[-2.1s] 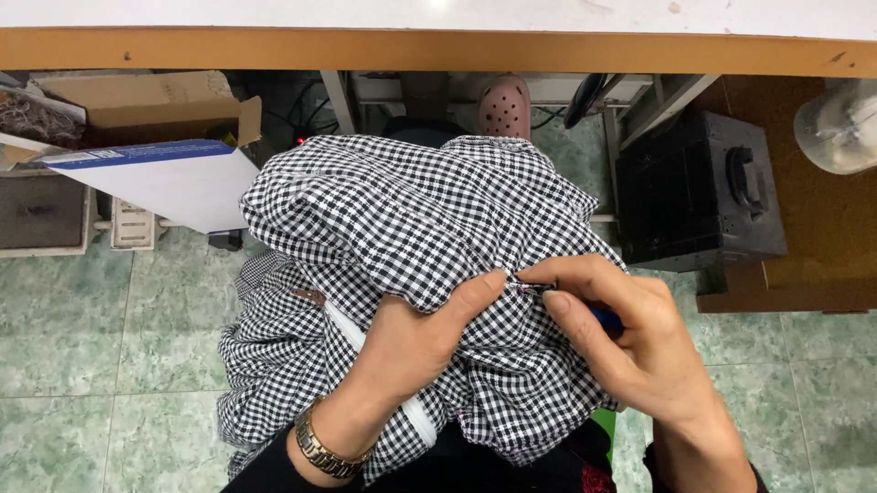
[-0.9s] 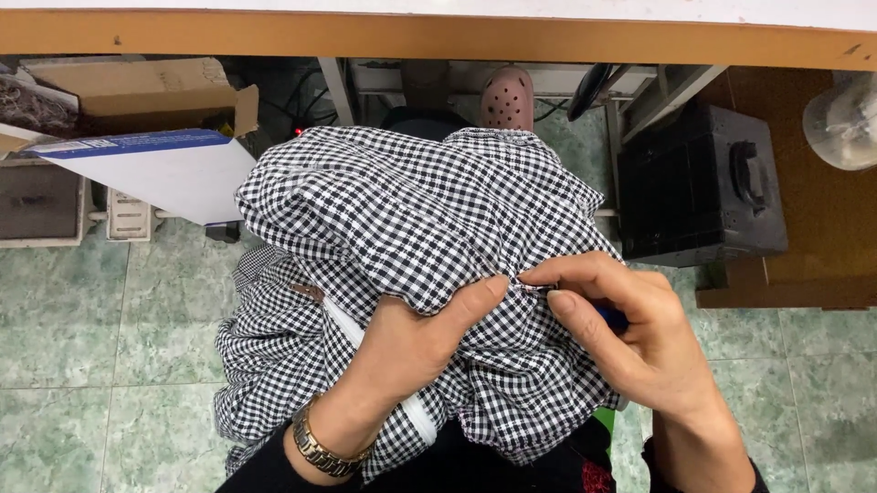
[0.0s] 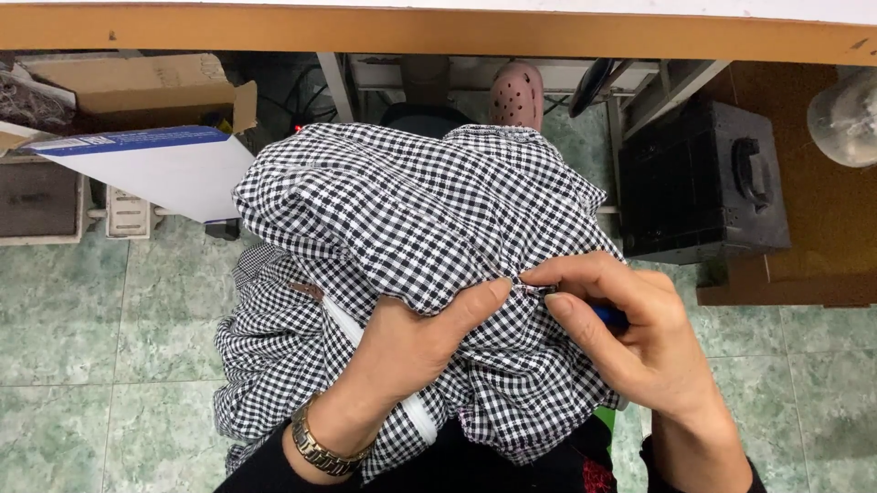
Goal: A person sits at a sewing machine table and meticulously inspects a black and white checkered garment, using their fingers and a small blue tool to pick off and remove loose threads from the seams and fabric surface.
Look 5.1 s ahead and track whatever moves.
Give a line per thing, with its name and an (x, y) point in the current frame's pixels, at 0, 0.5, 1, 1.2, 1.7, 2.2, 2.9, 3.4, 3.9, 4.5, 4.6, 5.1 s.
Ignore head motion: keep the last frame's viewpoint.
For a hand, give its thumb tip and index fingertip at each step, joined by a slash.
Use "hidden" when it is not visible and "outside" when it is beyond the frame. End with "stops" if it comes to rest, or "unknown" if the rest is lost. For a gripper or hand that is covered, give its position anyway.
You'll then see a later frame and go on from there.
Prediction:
black and white checkered garment: (432, 257) (431, 259) (430, 259) (430, 259) (439, 267) (439, 265) (434, 257) (431, 258) (429, 260) (429, 268) (432, 268) (443, 277)
small blue seam ripper: (603, 315) (584, 312) (570, 307) (591, 292) (629, 248) (578, 284) (597, 304) (593, 303) (593, 303) (562, 298) (566, 292) (593, 272)
left hand: (498, 288)/(485, 244) (499, 294)/(500, 255) (506, 297)/(508, 270) (507, 291)/(497, 235) (517, 319)/(510, 271) (507, 304)/(496, 247) (487, 269)/(505, 263) (486, 272)/(503, 274) (483, 277)/(500, 264) (498, 299)/(510, 283) (498, 296)/(509, 265) (505, 298)/(497, 242)
right hand: (554, 299)/(532, 278) (540, 305)/(526, 275) (521, 290)/(520, 288) (540, 290)/(531, 265) (582, 236)/(580, 229) (543, 270)/(537, 262) (555, 291)/(556, 276) (544, 291)/(545, 280) (549, 281)/(530, 251) (512, 280)/(517, 277) (521, 273)/(515, 270) (551, 259)/(552, 251)

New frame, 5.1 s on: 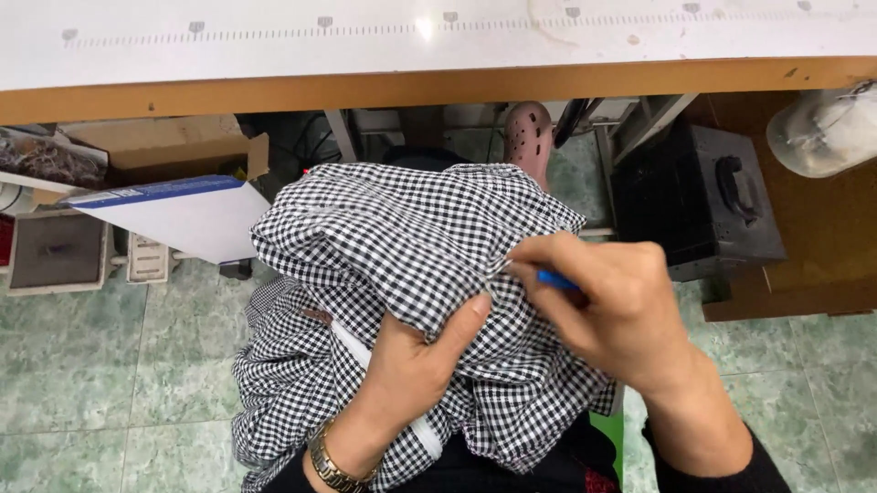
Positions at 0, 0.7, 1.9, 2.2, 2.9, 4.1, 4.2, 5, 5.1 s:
black and white checkered garment: (429, 292) (426, 287) (426, 289) (427, 289) (431, 289) (424, 295) (427, 299) (474, 323) (478, 322)
small blue seam ripper: (555, 279) (577, 306) (571, 302) (568, 300) (565, 297) (597, 271) (606, 267) (711, 293) (731, 315)
left hand: (483, 307)/(475, 259) (472, 295)/(482, 283) (470, 297)/(467, 259) (471, 296)/(472, 262) (469, 295)/(469, 264) (471, 303)/(469, 257) (475, 306)/(469, 259) (371, 347)/(377, 348) (371, 319)/(372, 333)
right hand: (519, 270)/(519, 263) (535, 295)/(531, 274) (529, 292)/(525, 282) (526, 293)/(524, 285) (522, 293)/(514, 279) (541, 252)/(527, 260) (550, 268)/(538, 254) (680, 275)/(648, 298) (696, 295)/(665, 312)

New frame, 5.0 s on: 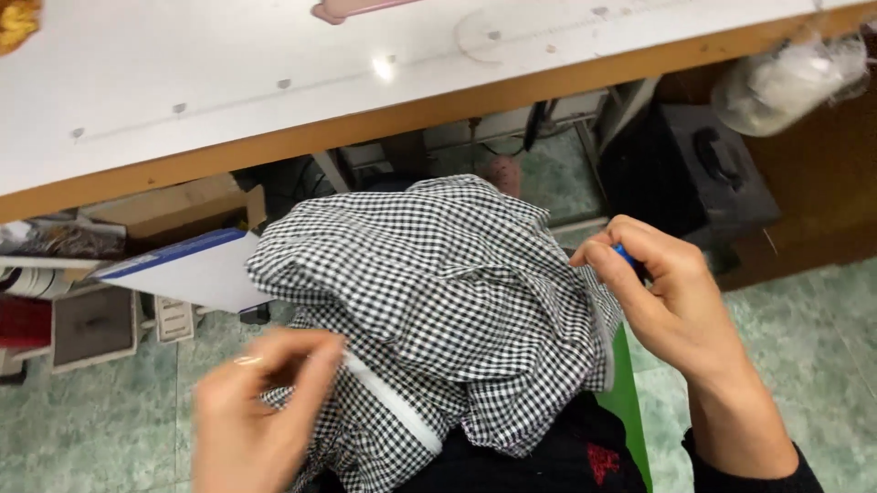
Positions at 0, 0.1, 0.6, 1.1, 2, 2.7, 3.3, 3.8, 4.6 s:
black and white checkered garment: (432, 315) (438, 315) (492, 302) (476, 304) (480, 297) (490, 297) (475, 280) (472, 276) (507, 295)
small blue seam ripper: (623, 255) (650, 271) (681, 348) (657, 358) (692, 352) (678, 341) (678, 370) (674, 342) (781, 251)
left hand: (340, 346)/(347, 347) (326, 319)/(328, 329) (513, 274)/(508, 261) (468, 262)/(472, 266) (471, 263)/(480, 265) (479, 279)/(493, 275) (633, 287)/(640, 279) (604, 260)/(588, 264) (668, 303)/(643, 299)
right hand: (593, 244)/(578, 269) (616, 259)/(599, 279) (618, 341)/(627, 326) (606, 344)/(609, 343) (622, 327)/(626, 325) (627, 318)/(615, 302) (627, 329)/(624, 312) (619, 315)/(651, 298) (729, 228)/(718, 253)

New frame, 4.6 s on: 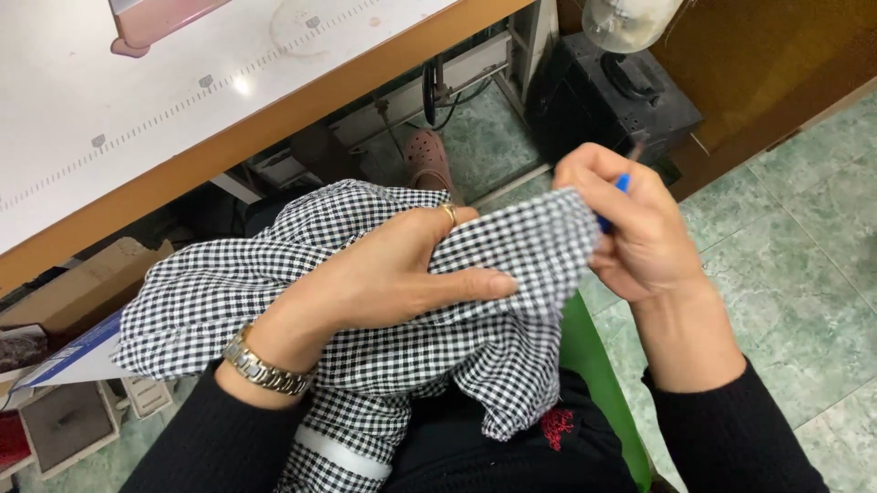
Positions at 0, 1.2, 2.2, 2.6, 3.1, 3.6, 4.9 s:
black and white checkered garment: (356, 315) (340, 302) stops
small blue seam ripper: (619, 188) (591, 285) (584, 277) (587, 277) (586, 281) (618, 240) (570, 301)
left hand: (510, 279)/(502, 275) (502, 255)/(500, 221) (489, 264)/(513, 260) (490, 267)/(506, 265) (486, 268)/(502, 271) (478, 272)/(492, 271) (490, 270)/(496, 266)
right hand: (567, 176)/(565, 205) (524, 277)/(552, 309) (523, 277)/(524, 288) (534, 276)/(522, 278) (528, 280)/(517, 279) (555, 226)/(562, 188) (508, 296)/(516, 307)

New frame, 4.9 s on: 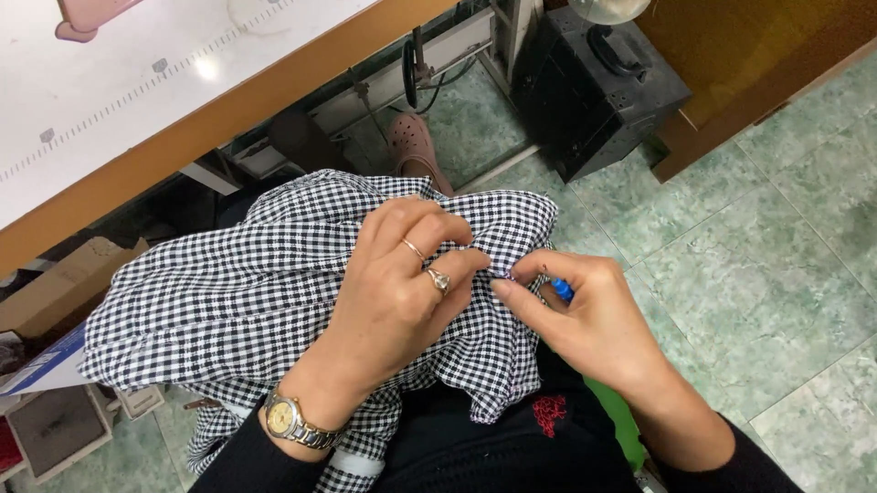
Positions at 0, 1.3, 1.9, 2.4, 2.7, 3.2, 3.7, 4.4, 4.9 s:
black and white checkered garment: (322, 299) (321, 299) (318, 303) (317, 303) (318, 303) (316, 303) (344, 310) (337, 314) (318, 299)
small blue seam ripper: (562, 289) (571, 265) (567, 265) (565, 268) (567, 269) (565, 265) (563, 299) (580, 276) (571, 273)
left hand: (477, 260)/(483, 256) (474, 267)/(493, 264) (473, 261)/(480, 255) (473, 258)/(478, 250) (466, 258)/(482, 255) (480, 260)/(483, 261) (570, 220)/(510, 234) (507, 237)/(483, 245) (498, 213)/(467, 231)
right hand: (498, 285)/(506, 296) (518, 265)/(507, 265) (516, 269)/(505, 265) (512, 273)/(504, 268) (515, 271)/(504, 266) (505, 264)/(503, 271) (500, 290)/(507, 306) (517, 255)/(525, 281) (512, 250)/(520, 277)

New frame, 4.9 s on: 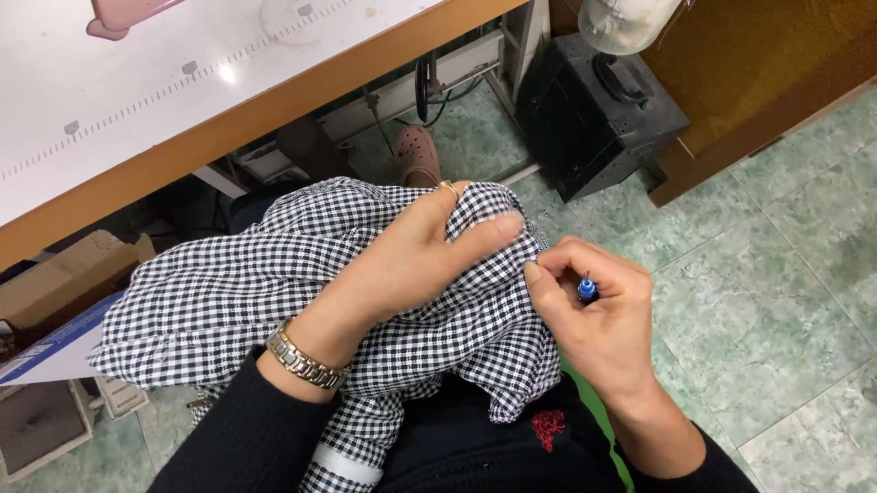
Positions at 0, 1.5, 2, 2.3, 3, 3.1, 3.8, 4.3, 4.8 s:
black and white checkered garment: (340, 301) (326, 293) (326, 290) (325, 290) (320, 290) stops
small blue seam ripper: (586, 289) (598, 295) (585, 300) (583, 304) (569, 297) (566, 296) (576, 304) (577, 297) (570, 290)
left hand: (521, 227)/(489, 242) (507, 268)/(498, 226) (498, 261)/(483, 225) (498, 263)/(487, 227) (484, 272)/(474, 228) (484, 272)/(471, 229) (484, 274)/(471, 240) (483, 273)/(477, 228) (470, 270)/(457, 157)
right hand: (529, 263)/(536, 290) (524, 265)/(528, 264) (527, 271)/(537, 272) (529, 274)/(537, 276) (511, 274)/(530, 275) (511, 274)/(528, 274) (501, 285)/(509, 270) (500, 292)/(509, 262) (497, 279)/(497, 258)

